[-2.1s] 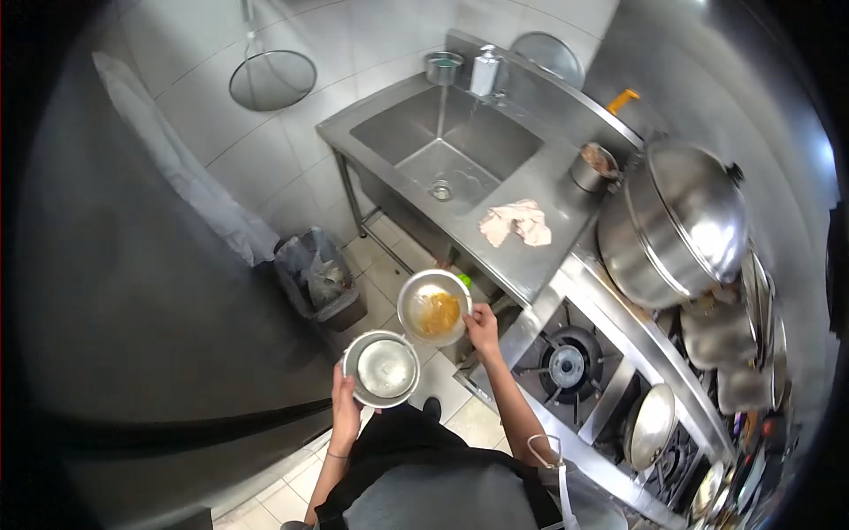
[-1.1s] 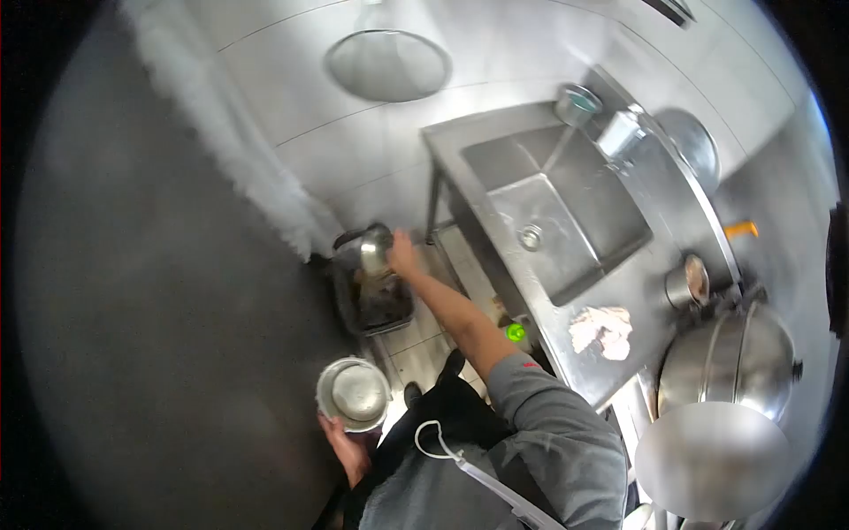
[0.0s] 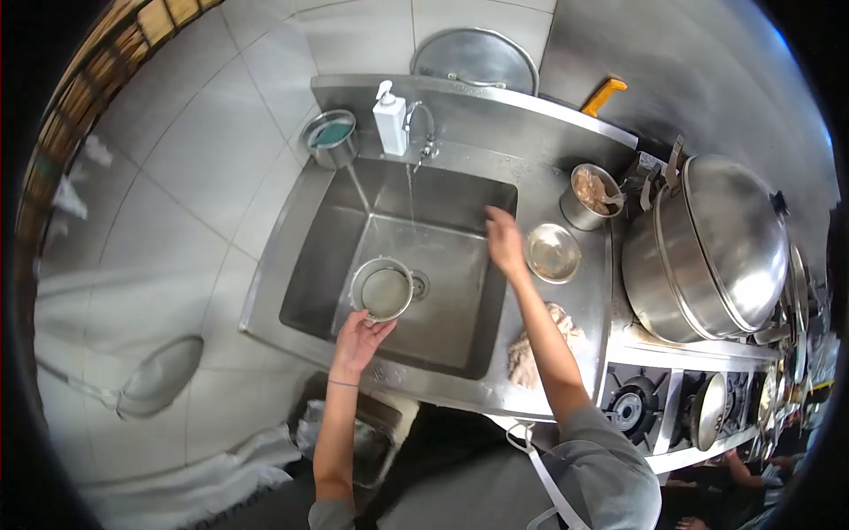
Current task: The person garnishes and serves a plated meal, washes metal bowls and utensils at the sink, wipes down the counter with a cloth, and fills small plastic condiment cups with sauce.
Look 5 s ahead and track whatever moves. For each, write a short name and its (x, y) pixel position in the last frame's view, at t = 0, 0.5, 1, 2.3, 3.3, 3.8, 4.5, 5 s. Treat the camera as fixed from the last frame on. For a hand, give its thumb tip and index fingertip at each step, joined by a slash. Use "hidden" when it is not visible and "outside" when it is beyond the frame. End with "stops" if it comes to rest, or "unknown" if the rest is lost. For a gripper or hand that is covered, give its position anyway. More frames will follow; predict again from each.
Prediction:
shallow steel bowl: (552, 253) (552, 253) (552, 253) (552, 253) (552, 253) (552, 253) (410, 213) (405, 218)
small round metal mold: (385, 291) (396, 230) (424, 183) (295, 221) stops
small round metal plate: (381, 289) (392, 223) (421, 181) (401, 188) (402, 174) (409, 175) (396, 161) (412, 171)
left hand: (364, 308)/(376, 305) (379, 232)/(386, 234) (418, 177)/(419, 179) (282, 218)/(278, 219) (402, 155)/(416, 161) (409, 163)/(409, 159) (394, 146)/(398, 143) (405, 156)/(409, 153)
right hand: (493, 219)/(494, 206) (416, 163)/(434, 152) (418, 174)/(428, 168) (403, 174)/(412, 171) (401, 165)/(403, 164) (456, 194)/(457, 189) (432, 210)/(444, 206) (421, 206)/(427, 200)

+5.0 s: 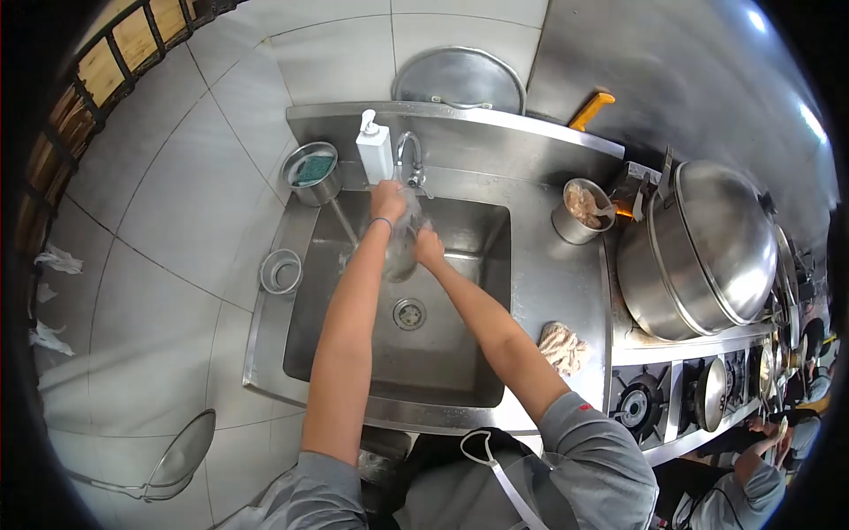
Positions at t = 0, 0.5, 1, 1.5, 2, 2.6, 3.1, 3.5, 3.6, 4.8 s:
shallow steel bowl: (401, 254) (399, 247) (395, 239) (402, 219) (409, 232) (403, 241) (401, 231) (396, 223) (396, 227) (393, 241)
small round metal plate: (406, 207) hidden hidden hidden hidden (397, 266) hidden hidden hidden hidden
left hand: (396, 192)/(400, 187) (393, 180)/(399, 176) (386, 167)/(387, 166) (382, 178)/(383, 176) (390, 197)/(391, 197) (385, 247)/(381, 250) (378, 232)/(374, 239) (372, 227)/(372, 231) stops
right hand: (416, 239)/(421, 233) (412, 251)/(414, 251) (409, 221)/(413, 213) (419, 209)/(423, 201) (426, 221)/(434, 217) (427, 230)/(430, 220) (411, 265)/(400, 240) (420, 262)/(414, 231) (399, 270)/(395, 244) (410, 226)/(405, 212)

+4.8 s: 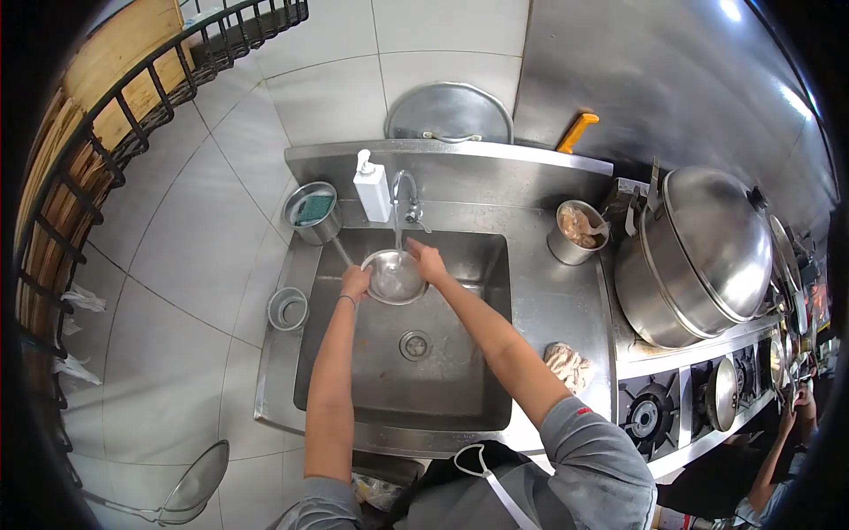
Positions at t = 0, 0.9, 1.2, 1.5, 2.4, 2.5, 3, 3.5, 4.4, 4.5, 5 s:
shallow steel bowl: (394, 276) (394, 258) (421, 266) (502, 258) (535, 283) stops
small round metal mold: (287, 309) (287, 309) (287, 309) (287, 309) (287, 309) (305, 299) (400, 251) (400, 269) (394, 248) (393, 251) (387, 249)
small round metal plate: hidden hidden (390, 252) (412, 249) (324, 277) (314, 289) (401, 284) (406, 323) (384, 283) (375, 280) (381, 287)
left hand: (374, 263)/(369, 271) (366, 249)/(373, 253) (381, 251)/(387, 233) (405, 239)/(402, 232) (304, 238)/(312, 243) (297, 253)/(304, 255) (398, 253)/(398, 259) (414, 282)/(405, 276) (386, 243)/(386, 250) (378, 248)/(379, 253) (384, 256)/(384, 262)
right hand: (410, 261)/(404, 247) (409, 259)/(400, 253) (436, 249)/(432, 242) (516, 249)/(515, 242) (308, 319)/(303, 307) (327, 306)/(323, 299) (403, 251)/(402, 259) (387, 244)/(396, 250) (391, 268)/(384, 256) (398, 275)/(387, 262) (392, 279)/(387, 268)

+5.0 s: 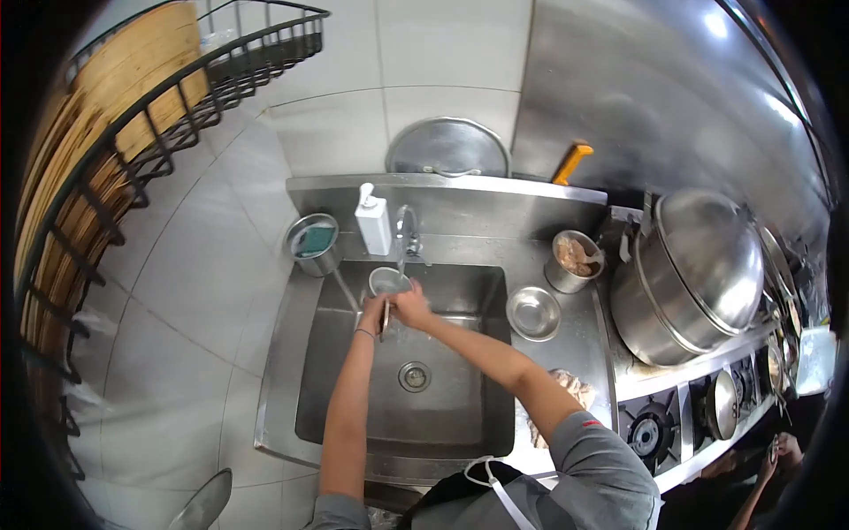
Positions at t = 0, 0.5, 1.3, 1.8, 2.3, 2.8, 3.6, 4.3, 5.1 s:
small round metal mold: (387, 282) (387, 296) (402, 300) (396, 283) (390, 284) (366, 324) (314, 420) (325, 456) (382, 398)
small round metal plate: (383, 319) (369, 326) (376, 317) (383, 320) (373, 316) (380, 316) (365, 517) outside (411, 495)
left hand: (386, 289)/(386, 295) (383, 293)/(382, 294) (387, 291)/(387, 291) (391, 285)/(390, 284) (388, 283)/(388, 287) (394, 289)/(398, 288) (335, 470)/(324, 459) (350, 504)/(341, 494) (414, 451)/(409, 438)
right hand: (394, 311)/(390, 300) (411, 314)/(402, 308) (414, 294)/(404, 290) (406, 257)/(408, 269) (407, 272)/(417, 262) (390, 274)/(398, 272) (426, 520)/(435, 515) outside (515, 472)/(515, 469)

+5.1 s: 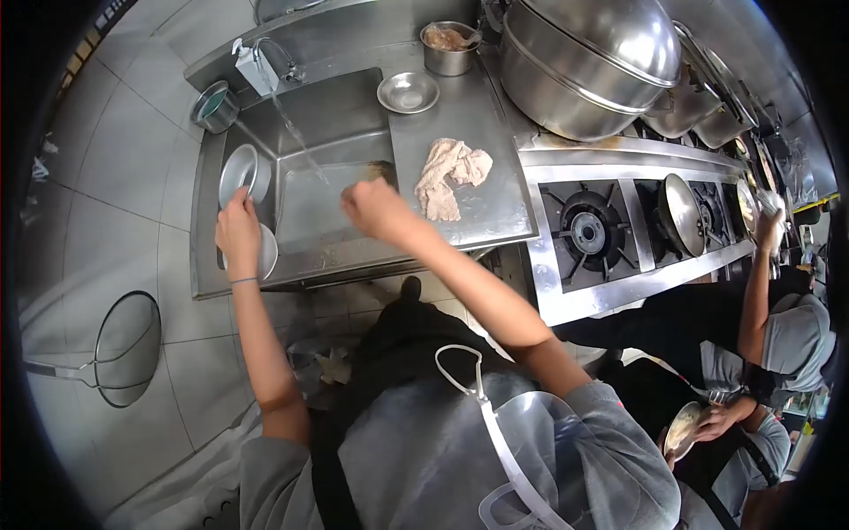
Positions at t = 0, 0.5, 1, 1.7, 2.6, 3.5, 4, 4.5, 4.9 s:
shallow steel bowl: (407, 91) (407, 91) (407, 91) (407, 91) (303, 96) (280, 109) (291, 119) (285, 106) (273, 137)
small round metal mold: (244, 176) (273, 108) (274, 110) (269, 118) hidden hidden hidden (246, 121) (232, 148)
small round metal plate: (261, 252) (263, 162) (275, 147) (251, 135) (269, 124) (270, 153) (278, 161) (273, 150) (255, 176)
left hand: (248, 196)/(246, 187) (273, 124)/(275, 123) (276, 120)/(278, 121) (261, 114)/(261, 114) (278, 97)/(277, 102) (268, 122)/(266, 130) (281, 132)/(280, 141) (270, 118)/(268, 125) (255, 144)/(255, 150)
right hand: (344, 201)/(352, 203) (331, 111)/(332, 113) (267, 80)/(264, 82) (272, 100)/(276, 100) (312, 73)/(311, 71) (301, 135)/(290, 127) (304, 122)/(296, 119) (306, 75)/(303, 72) (301, 93)/(300, 89)

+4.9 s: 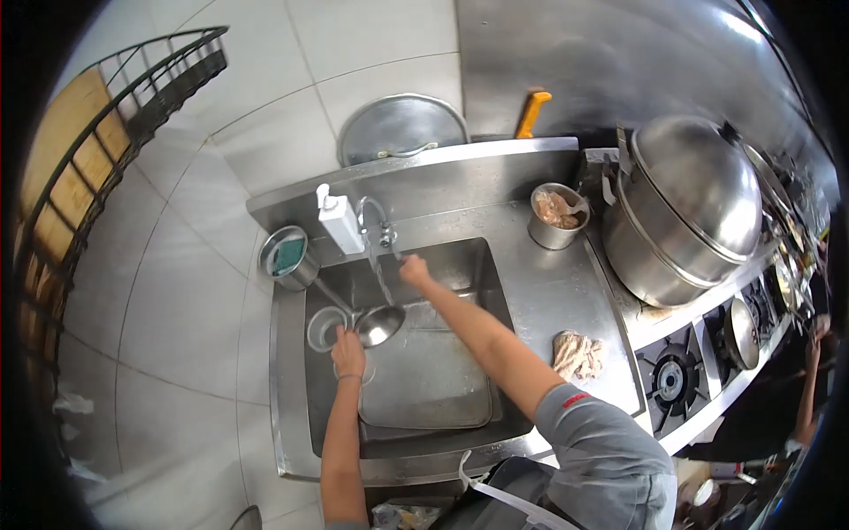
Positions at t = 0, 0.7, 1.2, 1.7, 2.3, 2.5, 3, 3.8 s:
shallow steel bowl: (379, 325) (427, 298) (677, 385) (706, 524) hidden hidden hidden hidden
small round metal mold: (326, 329) (315, 298) (559, 366) (725, 499) outside hidden hidden hidden
small round metal plate: (359, 367) (348, 371) (527, 427) (704, 500) outside hidden hidden hidden
faucet handle: (394, 246) (459, 261) (505, 291) hidden hidden hidden hidden hidden
left hand: (357, 330)/(354, 334) (346, 326)/(343, 321) (561, 389)/(558, 385) (715, 509)/(714, 507) outside unknown
right hand: (402, 265)/(398, 257) (439, 295)/(438, 279) (683, 391)/(674, 382) outside unknown

